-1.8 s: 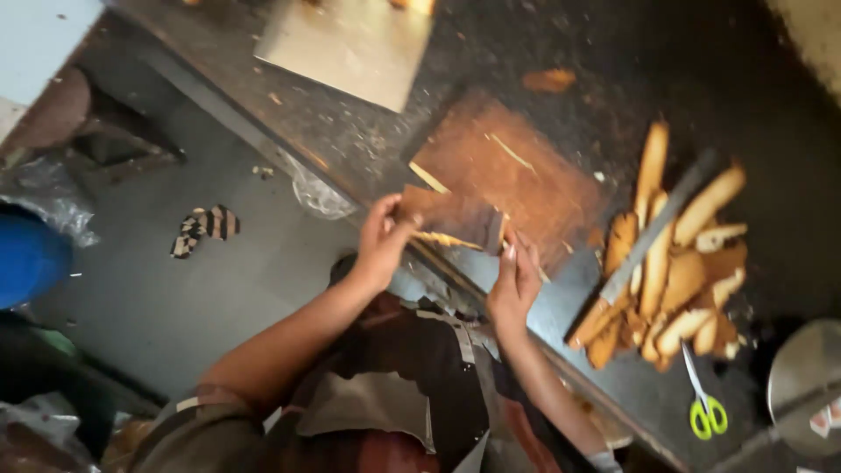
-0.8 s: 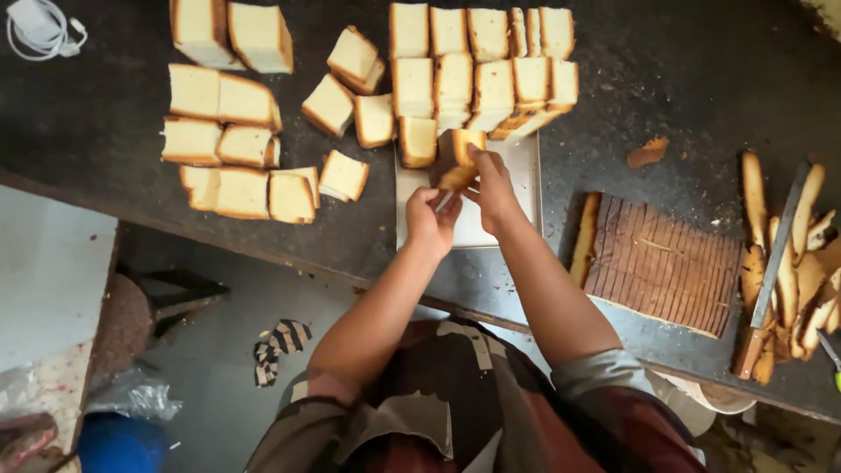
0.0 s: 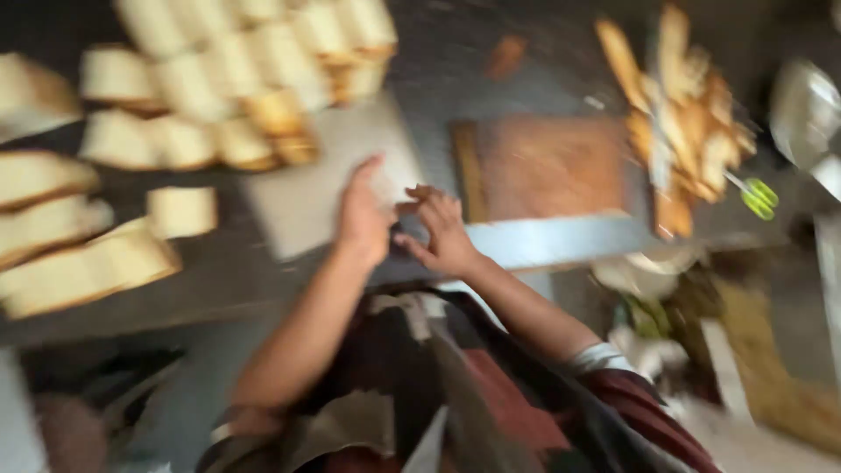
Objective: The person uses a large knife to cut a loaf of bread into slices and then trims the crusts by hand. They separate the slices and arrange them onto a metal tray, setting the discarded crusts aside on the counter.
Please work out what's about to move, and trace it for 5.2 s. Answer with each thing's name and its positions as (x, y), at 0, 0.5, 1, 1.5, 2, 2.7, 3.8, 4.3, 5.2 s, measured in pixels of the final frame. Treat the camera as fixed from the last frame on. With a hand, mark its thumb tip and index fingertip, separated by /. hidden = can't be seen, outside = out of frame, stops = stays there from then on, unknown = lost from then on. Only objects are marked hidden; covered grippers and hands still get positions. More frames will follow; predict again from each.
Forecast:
small stack of bread slices: hidden (661, 205) (332, 122) (269, 91) (268, 103) (222, 126) (222, 126) (222, 126) hidden
square bread slice: (242, 142) (242, 142) (242, 142) (198, 129) (220, 131) (231, 134) (167, 140) (167, 140) hidden
stack of bread slices: hidden hidden hidden hidden hidden hidden (605, 208) (458, 170) (190, 121)
left hand: (372, 167)/(382, 159) (499, 197)/(504, 188) (280, 145)/(206, 123) (263, 140)/(209, 103) (197, 147)/(203, 147) (241, 172)/(217, 158) (445, 218)/(444, 205) (250, 245)/(209, 212) (170, 162)/(120, 136)
right hand: (409, 241)/(412, 215) (684, 203)/(689, 202) (356, 122)/(359, 96) (279, 95)/(300, 65) (282, 106)/(299, 80) (240, 176)/(209, 153) (607, 218)/(643, 192) (470, 191)/(483, 146) (175, 122)/(181, 93)

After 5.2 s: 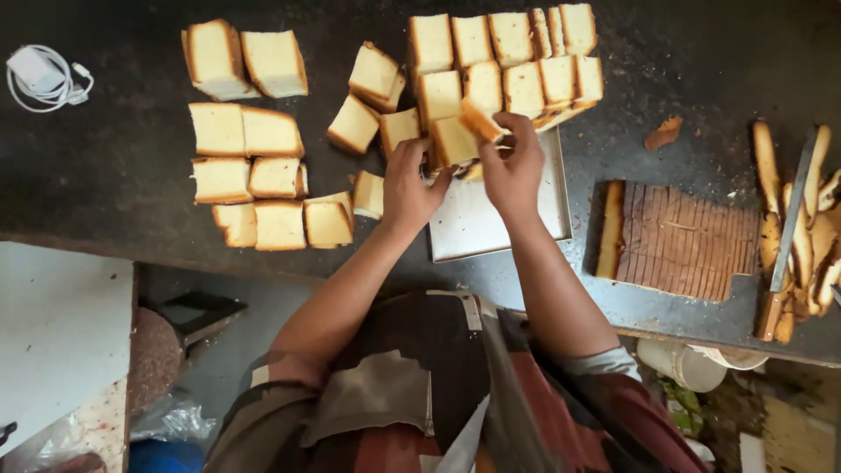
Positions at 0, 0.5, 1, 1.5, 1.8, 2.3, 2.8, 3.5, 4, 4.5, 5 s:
stack of bread slices: (463, 134) (461, 145) (444, 137) (425, 141) stops
small stack of bread slices: hidden (503, 131) (492, 133) (536, 157) (492, 157) (476, 160) (476, 160) (476, 160) (476, 160) hidden hidden
stack of bread slices: hidden hidden hidden hidden hidden (666, 289) (677, 292) (729, 311) (503, 126) (518, 132) (514, 133)
left hand: (451, 166)/(430, 137) (466, 171)/(436, 123) (449, 157)/(422, 117) (503, 182)/(517, 142) (508, 185)/(517, 157) (606, 291)/(585, 264) (635, 293)/(630, 261) (497, 237)/(480, 216) (470, 183)/(475, 183) (504, 195)/(501, 173) (476, 158)/(480, 147)
right hand: (484, 139)/(496, 116) (516, 153)/(522, 139) (488, 161)/(498, 130) (543, 170)/(562, 155) (495, 180)/(509, 160) (697, 300)/(736, 301) (647, 296)/(717, 273) (718, 312)/(751, 295) (507, 131)/(520, 117) (502, 130)/(524, 122) (500, 126)/(515, 128)

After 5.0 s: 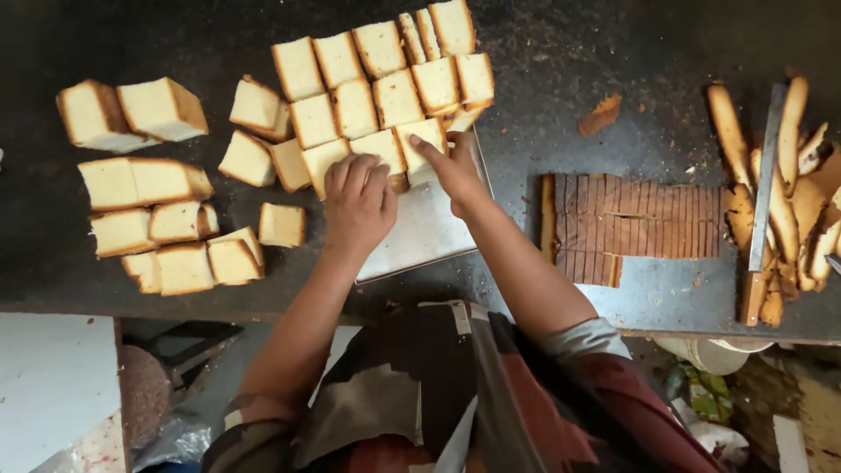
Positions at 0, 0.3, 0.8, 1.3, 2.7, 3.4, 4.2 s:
stack of bread slices: (589, 267) (589, 267) (579, 249) (514, 215) (466, 127) stops
small stack of bread slices: hidden hidden hidden (604, 235) (581, 222) (560, 237) (437, 195)
left hand: (386, 180)/(386, 169) (412, 204)/(404, 181) (543, 246)/(519, 229) (470, 206)/(477, 197) (537, 209)/(531, 207) (522, 231)/(515, 234) (428, 185)/(433, 177)
right hand: (415, 139)/(442, 134) (443, 158)/(478, 138) (622, 246)/(619, 240) (528, 215)/(529, 193) (589, 245)/(601, 229) (550, 245)/(566, 235) (460, 130)/(473, 104)

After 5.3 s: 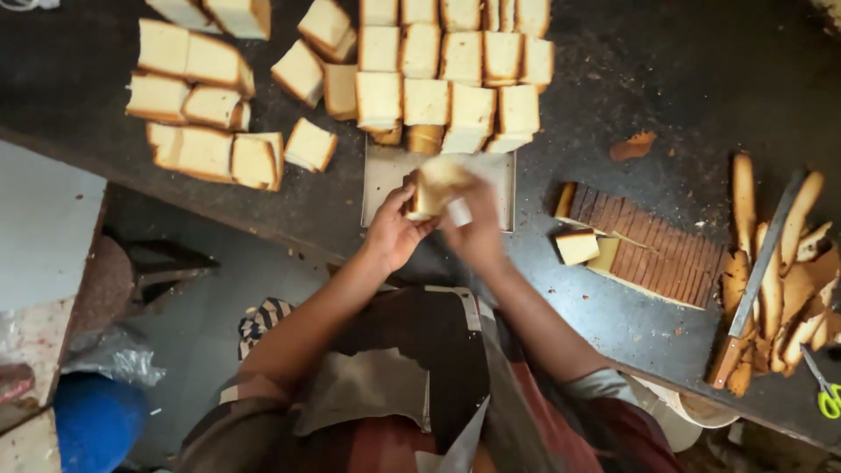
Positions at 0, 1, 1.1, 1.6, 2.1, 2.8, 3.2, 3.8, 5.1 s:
small stack of bread slices: (436, 188) (401, 195) (402, 197) (405, 179) (375, 170) (375, 170) (375, 170) hidden hidden
stack of bread slices: hidden hidden hidden (652, 285) (652, 285) (680, 309) (479, 249) (373, 137) (362, 131)
left hand: (406, 187)/(422, 184) (397, 223)/(390, 206) (390, 219)/(394, 207) (393, 205)/(392, 187) (532, 233)/(537, 229) (661, 285)/(656, 283) (442, 242)/(444, 230) (373, 187)/(355, 149) (388, 171)/(345, 111)
right hand: (447, 208)/(450, 188) (405, 218)/(402, 198) (404, 224)/(402, 201) (405, 208)/(403, 178) (595, 269)/(626, 256) (671, 311)/(674, 309) (497, 254)/(498, 234) (366, 177)/(402, 136) (442, 173)/(472, 155)

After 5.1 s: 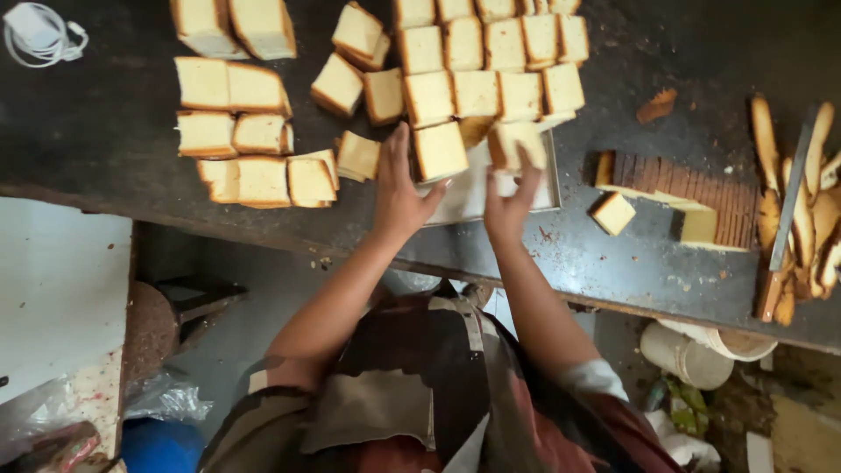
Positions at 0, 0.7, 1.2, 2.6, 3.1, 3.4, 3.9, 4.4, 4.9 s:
small stack of bread slices: (516, 146) (475, 161) (461, 159) hidden hidden hidden hidden hidden hidden
stack of bread slices: (716, 229) (716, 229) (716, 229) (451, 162) (463, 150) (462, 142) (469, 147) stops
dark-crusted stack of bread slices: (620, 171) (620, 171) (620, 171) (620, 171) (620, 171) (620, 171) (620, 171) (653, 192) (509, 160)
left hand: (445, 179)/(402, 127) (440, 183)/(403, 137) (440, 196)/(388, 159) (435, 215)/(382, 190) (434, 168)/(387, 124) (437, 169)/(412, 122) (541, 197)/(533, 155) (616, 181)/(601, 164) (458, 186)/(448, 174)
right hand: (491, 171)/(520, 148) (455, 181)/(477, 149) (466, 181)/(476, 145) (479, 166)/(479, 153) (475, 156)/(487, 147) (463, 148)/(474, 143) (580, 216)/(582, 168) (647, 202)/(650, 195) (497, 160)/(500, 153)

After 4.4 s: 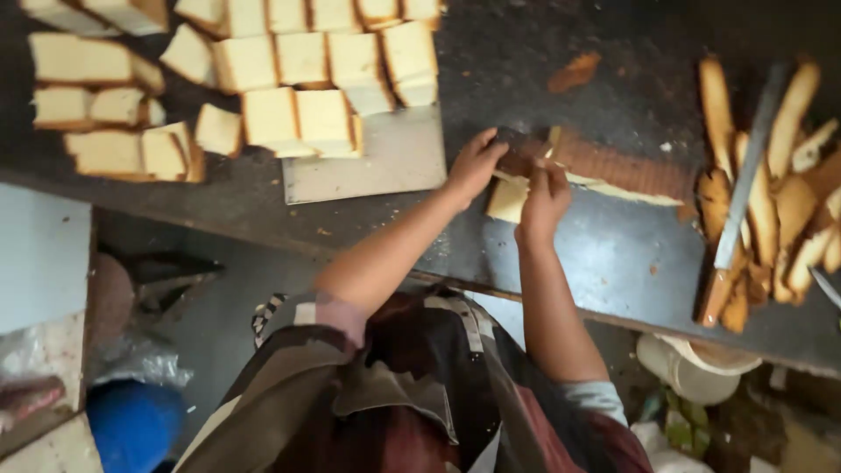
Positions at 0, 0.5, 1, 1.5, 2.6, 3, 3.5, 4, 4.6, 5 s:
dark-crusted stack of bread slices: (523, 155) (339, 130) (343, 136) (343, 136) (343, 136) (343, 136) (343, 136) hidden hidden hidden
small stack of bread slices: (574, 155) (574, 155) (574, 155) (522, 134) (342, 110) stops
stack of bread slices: hidden (510, 145) (510, 145) (510, 145) (510, 145) (577, 159) (573, 151) (402, 131) (404, 108) (404, 108)
left hand: (499, 146)/(492, 130) (340, 164)/(339, 153) (362, 178)/(365, 164) (369, 189)/(373, 172) (331, 159)/(339, 134) (468, 170)/(484, 165) (431, 196)/(440, 182) (381, 182)/(386, 168) (392, 171)/(395, 156) (399, 153)/(392, 132)
right hand: (534, 168)/(539, 160) (357, 133)/(371, 126) (407, 125)/(426, 118) (503, 135)/(524, 119) (424, 129)/(460, 100) (544, 157)/(602, 138) (541, 157)/(593, 128) (404, 130)/(409, 111) (466, 118)/(490, 110) (611, 178)/(652, 158)

